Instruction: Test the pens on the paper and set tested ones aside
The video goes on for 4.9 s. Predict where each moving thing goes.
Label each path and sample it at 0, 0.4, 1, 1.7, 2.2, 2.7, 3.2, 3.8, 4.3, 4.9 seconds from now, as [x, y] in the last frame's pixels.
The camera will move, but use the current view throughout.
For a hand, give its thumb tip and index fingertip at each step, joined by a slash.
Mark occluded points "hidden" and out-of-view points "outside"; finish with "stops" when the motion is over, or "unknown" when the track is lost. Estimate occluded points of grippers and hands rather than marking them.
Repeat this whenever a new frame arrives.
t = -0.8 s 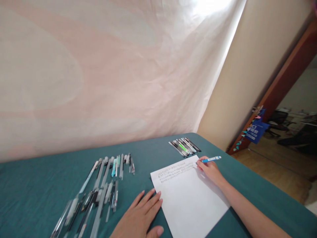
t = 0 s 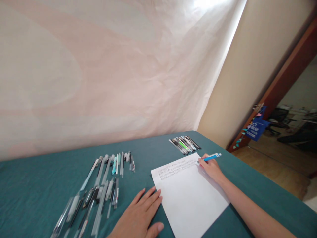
blue pen with gray grip: [209, 158] [209, 158] [209, 158] [209, 158] [151, 196] [144, 197] [136, 188] [169, 148] [169, 150] [169, 153]
right hand: [200, 159]/[201, 164] [200, 160]/[201, 164] [200, 159]/[202, 164] [200, 158]/[199, 160] [149, 182]/[150, 182] [146, 182]/[146, 183] [143, 183]/[145, 174] [172, 150]/[172, 149] [164, 150]/[167, 148] [131, 163]/[134, 153]

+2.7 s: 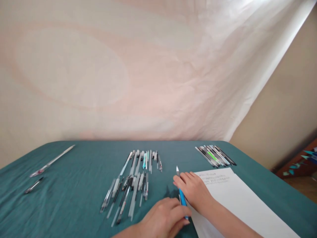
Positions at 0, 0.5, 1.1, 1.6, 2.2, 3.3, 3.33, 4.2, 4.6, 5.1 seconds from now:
blue pen with gray grip: [182, 195] [176, 184] [199, 154] [200, 156] [201, 159] stops
clear pen barrel: [160, 163] [160, 163] [160, 163] [160, 163] [161, 164] [167, 171] [167, 172] [165, 174] [164, 172] [163, 172]
black ink refill: [158, 161] [158, 161] [158, 161] [158, 161] hidden [156, 158] [156, 158] [150, 156] [159, 157] [162, 159]
left hand: [187, 222]/[192, 219] [184, 213]/[188, 203] [180, 213]/[184, 198] [181, 215]/[184, 201] [180, 216]/[183, 204] [158, 159]/[157, 160] [158, 159]/[157, 161] [149, 152]/[149, 156] [159, 160]/[160, 160] [168, 173]/[164, 169]
right hand: [176, 182]/[175, 182] [176, 181]/[176, 174] [200, 156]/[200, 155] [192, 155]/[194, 154] [160, 160]/[162, 152] [161, 166]/[159, 164] [161, 166]/[159, 165] [160, 171]/[160, 169] [159, 164]/[160, 163] [159, 168]/[163, 164]

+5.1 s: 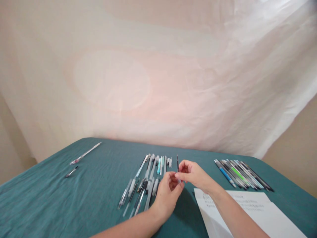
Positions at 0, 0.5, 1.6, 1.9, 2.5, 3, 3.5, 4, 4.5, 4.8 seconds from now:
clear pen barrel: [179, 180] [182, 186] [182, 185] [182, 185] [181, 185] [181, 186] [179, 185] [180, 186] [183, 186] [185, 187]
black ink refill: [178, 166] [182, 175] [183, 172] [182, 173] [182, 172] [183, 173] [183, 173] [182, 173] [183, 173] [185, 174]
frosted pen grip section: [170, 163] [170, 163] [170, 163] [170, 163] [170, 163] [170, 163] [170, 164] [178, 174] [191, 163] [199, 158]
left hand: [185, 183]/[181, 177] [185, 189]/[186, 187] [185, 189]/[186, 187] [185, 189]/[185, 188] [185, 188]/[185, 188] [185, 190]/[185, 187] [184, 189]/[184, 188] [184, 189]/[185, 188] stops
right hand: [176, 176]/[180, 172] [174, 166]/[174, 165] [182, 155]/[178, 154] [184, 155]/[183, 155] [182, 161]/[181, 161] [177, 161]/[176, 161] [177, 166]/[170, 162] [185, 173]/[181, 170] [197, 160]/[194, 160] [207, 153]/[203, 154]

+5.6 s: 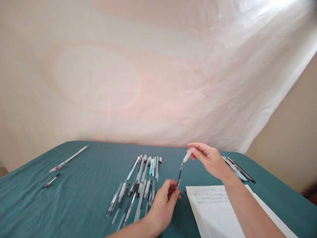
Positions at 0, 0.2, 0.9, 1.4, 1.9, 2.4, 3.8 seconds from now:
frosted pen grip section: [187, 156] [187, 157] [182, 169] [181, 171] [180, 168] stops
right hand: [193, 150]/[188, 146] [192, 151]/[187, 147] [184, 161]/[184, 161] [181, 164]/[184, 165] [184, 167]/[176, 162] [184, 161]/[177, 160] [181, 162]/[176, 165]

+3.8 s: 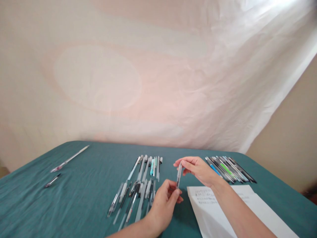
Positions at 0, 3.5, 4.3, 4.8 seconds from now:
clear pen barrel: [177, 187] [182, 193] [184, 190] [192, 210]
frosted pen grip section: [180, 169] [175, 168] [178, 170] [197, 182]
left hand: [180, 189]/[179, 189] [184, 189]/[183, 189] [188, 196]/[186, 197] [198, 209]/[197, 211]
right hand: [182, 162]/[177, 165] outside/[189, 223] [188, 217]/[183, 215] [195, 199]/[187, 191]

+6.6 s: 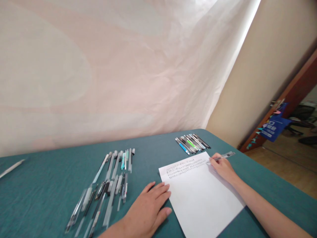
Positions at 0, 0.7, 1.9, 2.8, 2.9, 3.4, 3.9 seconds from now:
clear pen barrel: [225, 156] [225, 156] [165, 192] [158, 185] [158, 185] [175, 153] [179, 146]
frosted pen grip section: [211, 162] [212, 163] [159, 168] [152, 166] [151, 166] [169, 142] [175, 142]
left hand: [170, 211]/[176, 195] [170, 212]/[176, 195] [169, 217]/[173, 202] [164, 208]/[166, 193] [165, 208]/[166, 193] [158, 202]/[161, 184] [159, 203]/[163, 193]
right hand: [211, 159]/[213, 164] [211, 159]/[213, 164] [157, 177]/[158, 177] [159, 176]/[158, 168] [158, 177]/[158, 171] [171, 149]/[172, 147] [180, 147]/[180, 147]

